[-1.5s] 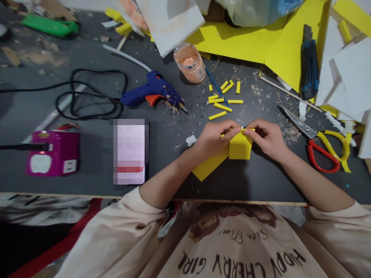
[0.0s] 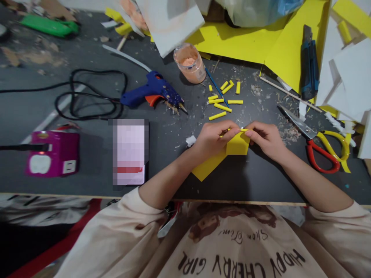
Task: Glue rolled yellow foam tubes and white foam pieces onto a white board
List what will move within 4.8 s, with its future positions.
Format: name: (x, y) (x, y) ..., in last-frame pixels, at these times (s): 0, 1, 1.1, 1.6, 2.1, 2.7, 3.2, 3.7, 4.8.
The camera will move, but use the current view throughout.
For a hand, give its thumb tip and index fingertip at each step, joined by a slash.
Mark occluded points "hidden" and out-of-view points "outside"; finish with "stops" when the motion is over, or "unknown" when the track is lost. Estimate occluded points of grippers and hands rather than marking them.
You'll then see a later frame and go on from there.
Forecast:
yellow foam strip rolled into a tube: (238, 142) (241, 141) (241, 141) (240, 138) (241, 138) (242, 137) (242, 137) (241, 134) (242, 134)
right hand: (242, 132)/(244, 139) (242, 132)/(243, 139) (242, 133)/(243, 138) (240, 133)/(243, 134) (242, 131)/(244, 135) (243, 130)/(245, 134) (247, 125)/(248, 137) (243, 130)/(244, 134) (241, 134)/(244, 136)

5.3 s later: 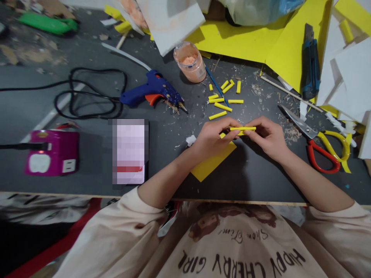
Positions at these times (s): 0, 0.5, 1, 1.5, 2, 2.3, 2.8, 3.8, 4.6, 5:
yellow foam strip rolled into a tube: (242, 130) (237, 134) (235, 135) (235, 129) (236, 135) (237, 132) (245, 120) (250, 114) stops
blue hot glue gun: (154, 87) (154, 87) (154, 87) (154, 87) (154, 87) (154, 87) (154, 87) (201, 91) (210, 100) (209, 99)
left hand: (240, 130)/(241, 133) (240, 132)/(241, 131) (244, 133)/(243, 118) (243, 129)/(231, 138) (247, 134)/(239, 136) (243, 132)/(230, 139) (214, 102)/(216, 106) (210, 108)/(193, 98) (205, 115)/(200, 98) (204, 114)/(200, 97)
right hand: (243, 132)/(243, 131) (239, 136)/(244, 138) (236, 143)/(241, 144) (233, 140)/(241, 138) (236, 148)/(232, 122) (236, 147)/(235, 122) (243, 137)/(245, 108) (247, 129)/(251, 101) (249, 126)/(254, 100) (247, 128)/(251, 102)

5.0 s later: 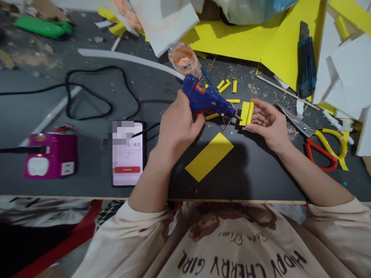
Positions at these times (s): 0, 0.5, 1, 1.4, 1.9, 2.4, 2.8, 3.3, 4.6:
yellow foam strip rolled into a tube: (247, 114) (240, 123) (240, 122) (246, 115) (239, 124) stops
blue hot glue gun: (205, 99) (197, 94) (198, 95) (205, 103) (196, 94) (164, 79) (159, 83) stops
left hand: (200, 114)/(196, 97) (195, 112)/(187, 92) (196, 114)/(189, 96) (199, 117)/(194, 98) (194, 111)/(187, 96) (176, 106)/(157, 91) (165, 98)/(148, 74) (254, 131)/(238, 107) (245, 127)/(239, 127)
right hand: (244, 128)/(248, 101) (238, 140)/(238, 110) (239, 138)/(240, 110) (242, 131)/(246, 101) (237, 140)/(237, 111) (237, 140)/(240, 107) (238, 138)/(241, 106) (238, 135)/(241, 109) (241, 127)/(249, 131)

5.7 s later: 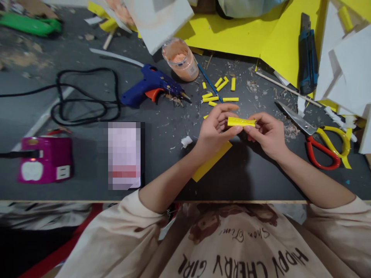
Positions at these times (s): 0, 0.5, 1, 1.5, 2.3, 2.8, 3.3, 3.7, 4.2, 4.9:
left hand: (243, 129)/(237, 113) (244, 128)/(227, 98) (243, 127)/(228, 103) (243, 127)/(229, 106) (242, 127)/(237, 126) (241, 127)/(237, 127) (244, 129)/(238, 129) (245, 130)/(239, 130) (244, 127)/(239, 127) (243, 126)/(238, 126)

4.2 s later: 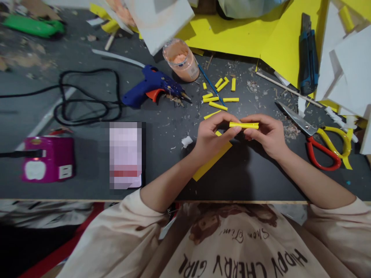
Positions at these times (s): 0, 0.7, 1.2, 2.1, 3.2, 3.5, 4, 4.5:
left hand: (244, 127)/(239, 127) (243, 126)/(238, 126) (246, 129)/(248, 123) (245, 133)/(249, 130) (240, 127)/(244, 126) (239, 126)/(243, 123) (241, 128)/(242, 129) (241, 125)/(240, 126)
right hand: (241, 132)/(239, 125) (244, 128)/(240, 128) (245, 129)/(242, 130) (244, 129)/(243, 135) (244, 129)/(247, 124) (243, 128)/(247, 124) (241, 130)/(245, 130) (243, 128)/(246, 123)

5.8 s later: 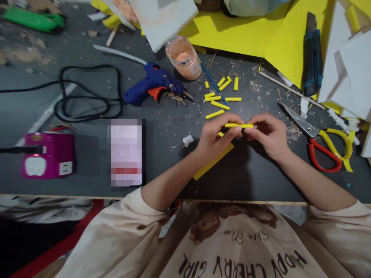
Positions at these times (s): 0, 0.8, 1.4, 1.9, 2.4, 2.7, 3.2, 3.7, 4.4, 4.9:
right hand: (242, 132)/(247, 127) (243, 133)/(249, 130) (260, 117)/(256, 126) (245, 129)/(245, 123) (246, 128)/(244, 126) (245, 127)/(242, 127) (246, 126)/(243, 126) (247, 127)/(242, 129) (246, 127)/(241, 124) (253, 122)/(244, 125)

